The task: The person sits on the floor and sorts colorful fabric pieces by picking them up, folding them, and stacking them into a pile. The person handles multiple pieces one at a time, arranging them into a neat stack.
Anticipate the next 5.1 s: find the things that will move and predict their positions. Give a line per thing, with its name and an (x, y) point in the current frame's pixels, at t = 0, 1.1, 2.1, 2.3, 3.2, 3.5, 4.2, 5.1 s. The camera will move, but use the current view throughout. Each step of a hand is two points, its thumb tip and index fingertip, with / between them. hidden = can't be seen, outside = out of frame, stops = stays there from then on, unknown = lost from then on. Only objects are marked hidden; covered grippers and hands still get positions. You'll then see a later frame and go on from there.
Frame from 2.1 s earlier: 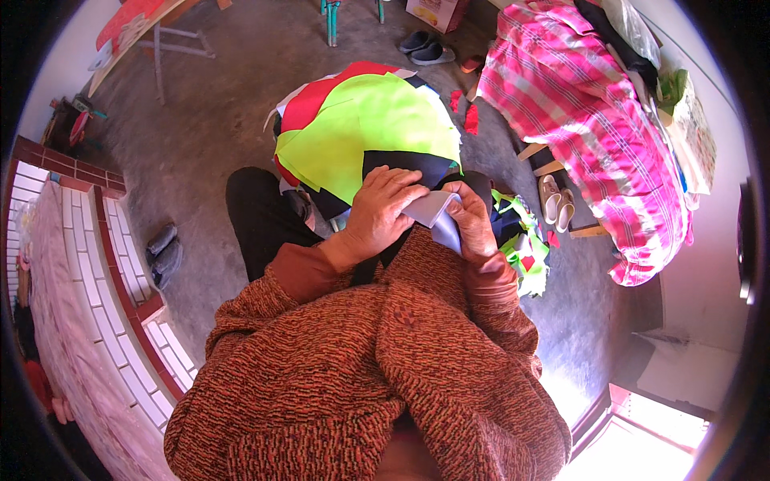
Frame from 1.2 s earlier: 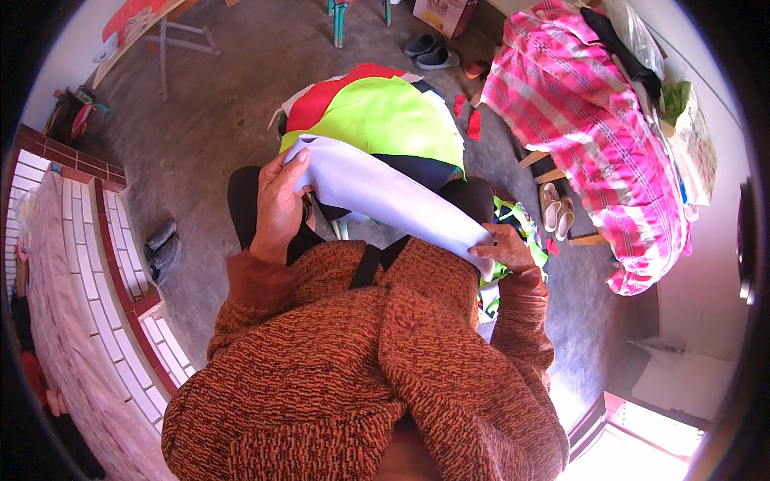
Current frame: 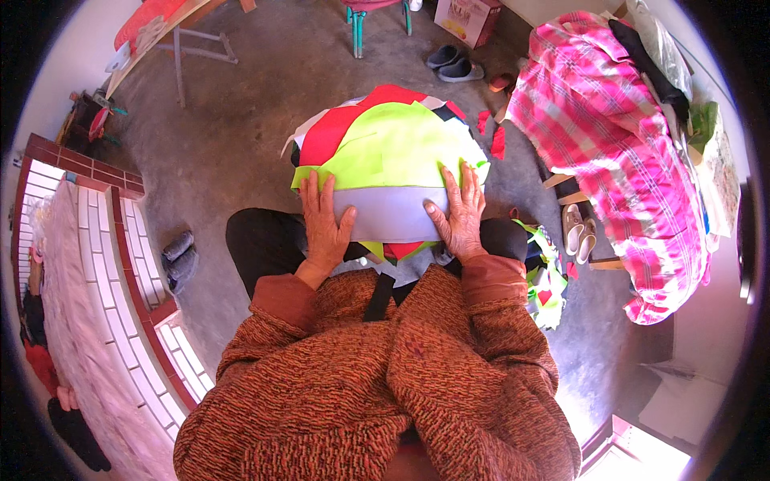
long grey fabric strip: (387, 214) (431, 209) stops
navy fabric piece: hidden hidden hidden hidden (570, 265) (553, 254) (477, 235) (418, 216)
rounded grey fabric piece: hidden hidden (530, 285) (522, 286) (577, 288) (581, 279) (518, 232) (479, 230)
red rectangular fabric piece: hidden hidden hidden hidden hidden (548, 301) (508, 311) (464, 299)
pointed neon green fabric piece: hidden hidden hidden hidden (554, 287) (567, 295) (498, 294) (471, 271)
left hand: (354, 208)/(331, 178) (440, 193)/(447, 154) (443, 200)/(441, 157) (446, 200)/(445, 157) (443, 197)/(451, 157) (442, 195)/(449, 156) (467, 236)/(467, 186) (392, 166)/(394, 150)
right hand: (426, 205)/(448, 169) (499, 305)/(499, 302) (516, 281)/(530, 296) (511, 284)/(515, 294) (571, 293)/(573, 287) (586, 299)/(581, 278) (530, 252)/(518, 226) (486, 252)/(485, 216)

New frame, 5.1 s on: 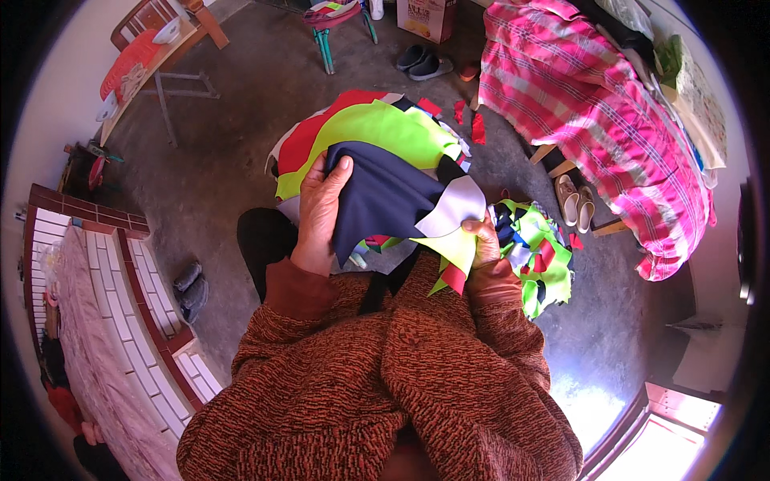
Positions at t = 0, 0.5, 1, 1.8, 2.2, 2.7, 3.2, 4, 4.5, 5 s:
navy fabric piece: (383, 198) (333, 135) (369, 24) (330, 128) stops
rounded grey fabric piece: (455, 207) (459, 220) (451, 225) (448, 216) (450, 208) (448, 205) (406, 199) (329, 179) (329, 183) (329, 188)
pointed neon green fabric piece: (455, 249) (452, 264) (455, 264) (453, 255) (450, 249) (449, 251) (446, 245) stops
broad neon green fabric piece: hidden (414, 227) (414, 231) (411, 229) (406, 227) (404, 233) stops
left hand: (347, 157)/(349, 144) (292, 81)/(300, 81) outside (278, 139)/(267, 126) (268, 149)/(253, 141) (432, 219)/(420, 211) (376, 168)/(383, 165) (308, 170)/(304, 175) (302, 184)/(285, 167) (316, 180)/(304, 165)
right hand: (465, 226)/(459, 193) (465, 232)/(450, 198) (464, 235)/(453, 209) (462, 231)/(452, 200) (460, 225)/(457, 199) (455, 224)/(455, 194) (454, 233)/(445, 208) (456, 230)/(447, 206) (460, 225)/(449, 205) (464, 206)/(447, 202)

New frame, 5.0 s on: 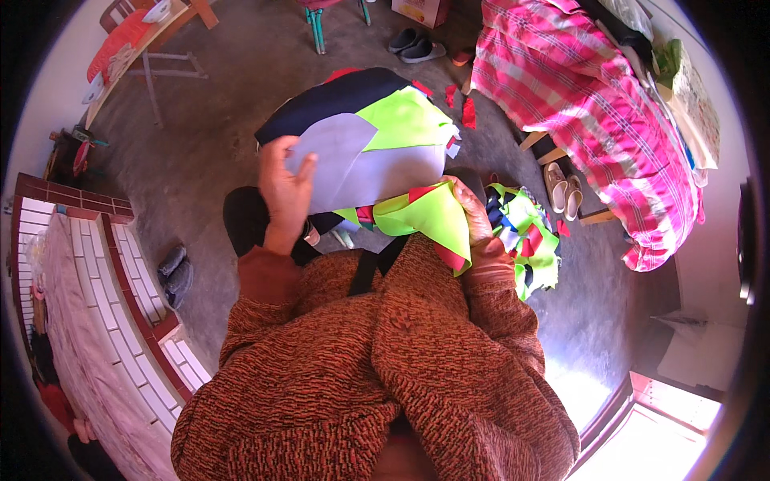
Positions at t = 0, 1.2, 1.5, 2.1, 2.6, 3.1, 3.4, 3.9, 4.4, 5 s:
red rectangular fabric piece: (450, 257) (449, 256) (438, 249) (424, 230) (423, 218) (420, 236) (419, 239) (418, 208) (402, 204) (375, 184)
pointed neon green fabric piece: (442, 220) (443, 222) (437, 215) (435, 209) (444, 206) (432, 207) (435, 200) (447, 202) (442, 188) (440, 203)
broad neon green fabric piece: (393, 215) (403, 240) (394, 237) (397, 228) hidden hidden hidden hidden hidden (407, 207)
left hand: (309, 155)/(297, 139) (429, 218)/(431, 214) (418, 197)/(428, 197) (412, 181)/(426, 180) (422, 205)/(426, 184) (420, 206)/(423, 195) (431, 203)/(427, 195) (422, 189)/(418, 175) (392, 174)/(390, 169) (360, 144)/(360, 138)
right hand: (459, 185)/(440, 181) (451, 187)/(436, 180) (462, 195)/(428, 180) (438, 188)/(422, 179) (451, 179)/(433, 171) (438, 195)/(414, 182) (423, 225)/(408, 191) (454, 179)/(438, 174) (459, 180)/(446, 174) (465, 181)/(448, 177)

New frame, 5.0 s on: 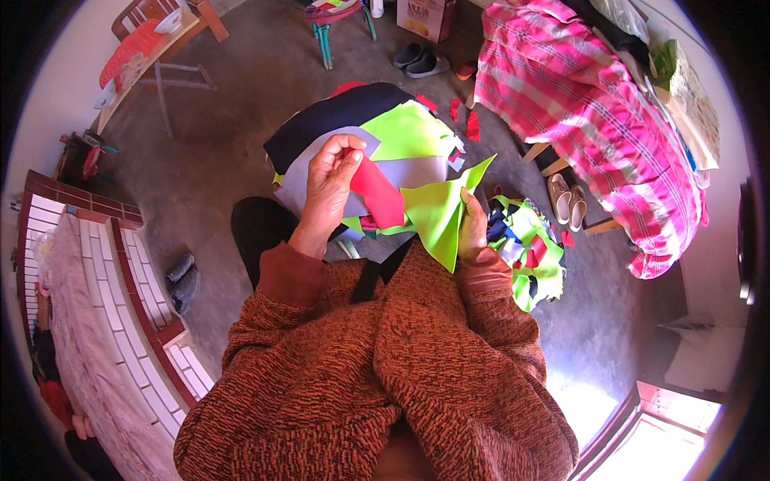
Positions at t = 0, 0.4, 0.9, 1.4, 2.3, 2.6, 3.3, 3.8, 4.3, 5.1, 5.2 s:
red rectangular fabric piece: (377, 192) (403, 90) (367, 156) (365, 162) (353, 166) stops
pointed neon green fabric piece: (442, 213) (444, 213) (441, 214) (444, 216) (445, 194) (442, 191) (343, 159) (406, 104) (422, 129) (406, 128) (406, 128)
broad neon green fabric piece: (409, 216) (401, 221) (399, 221) (397, 223) (403, 196) (398, 197) (414, 219) (415, 219) (417, 219) (439, 210) (440, 211)
small red fabric strip: hidden hidden hidden hidden hidden hidden (434, 220) (435, 221) (443, 218) stops
left hand: (362, 154)/(361, 148) (382, 78)/(381, 69) (346, 167)/(343, 162) (351, 186)/(342, 173) (448, 232)/(438, 209) (441, 220)/(434, 208) (326, 146)/(327, 142) (419, 103)/(412, 100) (412, 149)/(411, 127) (446, 231)/(435, 193) (445, 229)/(436, 198)
right hand: (465, 191)/(449, 188) (470, 191)/(451, 189) (463, 190)/(446, 187) (467, 190)/(449, 187) (458, 191)/(434, 182) (448, 199)/(423, 185) (430, 214)/(425, 190) (431, 216)/(425, 192) (441, 212)/(435, 191) (449, 199)/(452, 196) (443, 203)/(450, 198)

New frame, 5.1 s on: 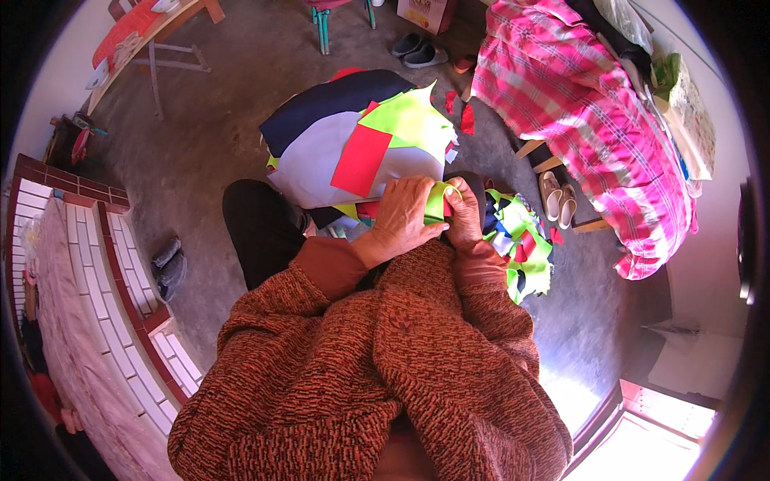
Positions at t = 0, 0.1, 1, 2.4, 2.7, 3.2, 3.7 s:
broad neon green fabric piece: (437, 201) (437, 201) (408, 191) (387, 175) stops
small red fabric strip: (448, 208) (445, 211) (427, 212) (408, 202) (409, 204) (413, 200) (413, 199)
left hand: (443, 222)/(435, 184) (441, 220)/(435, 189) (403, 170)/(401, 175) (363, 166)/(360, 150) (364, 181)/(360, 159) (359, 164)/(356, 159) (373, 186)/(366, 170)
right hand: (447, 190)/(450, 187) (441, 193)/(448, 189) (442, 192)/(446, 180) (406, 188)/(430, 157) (415, 191)/(444, 158) (429, 189)/(465, 154) (429, 187)/(464, 155)

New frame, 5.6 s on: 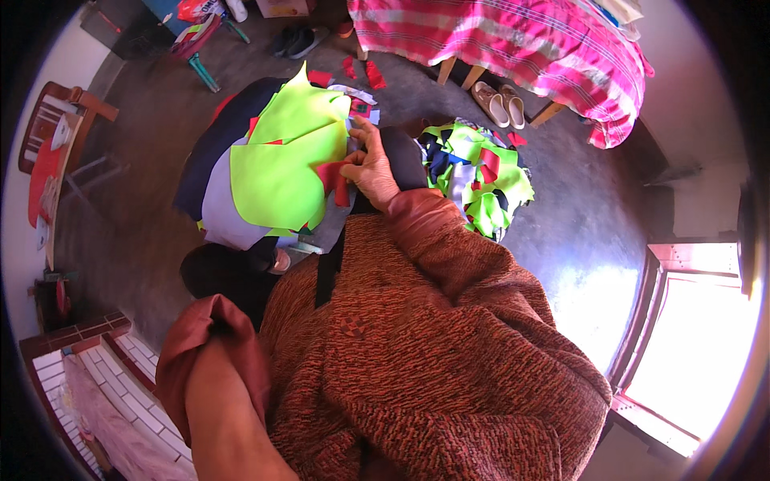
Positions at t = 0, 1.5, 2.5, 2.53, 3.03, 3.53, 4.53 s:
small red fabric strip: (333, 179) (455, 160) (488, 167) (488, 167) hidden hidden hidden
curved neon green fabric piece: hidden hidden (421, 194) (422, 193) (466, 114) (355, 167) (254, 192)
right hand: (342, 171)/(357, 118) (476, 159)/(483, 147) (419, 191)/(424, 195) (420, 190)/(424, 192) (495, 126)/(484, 106) (397, 144)/(367, 121) (465, 156)/(455, 147)

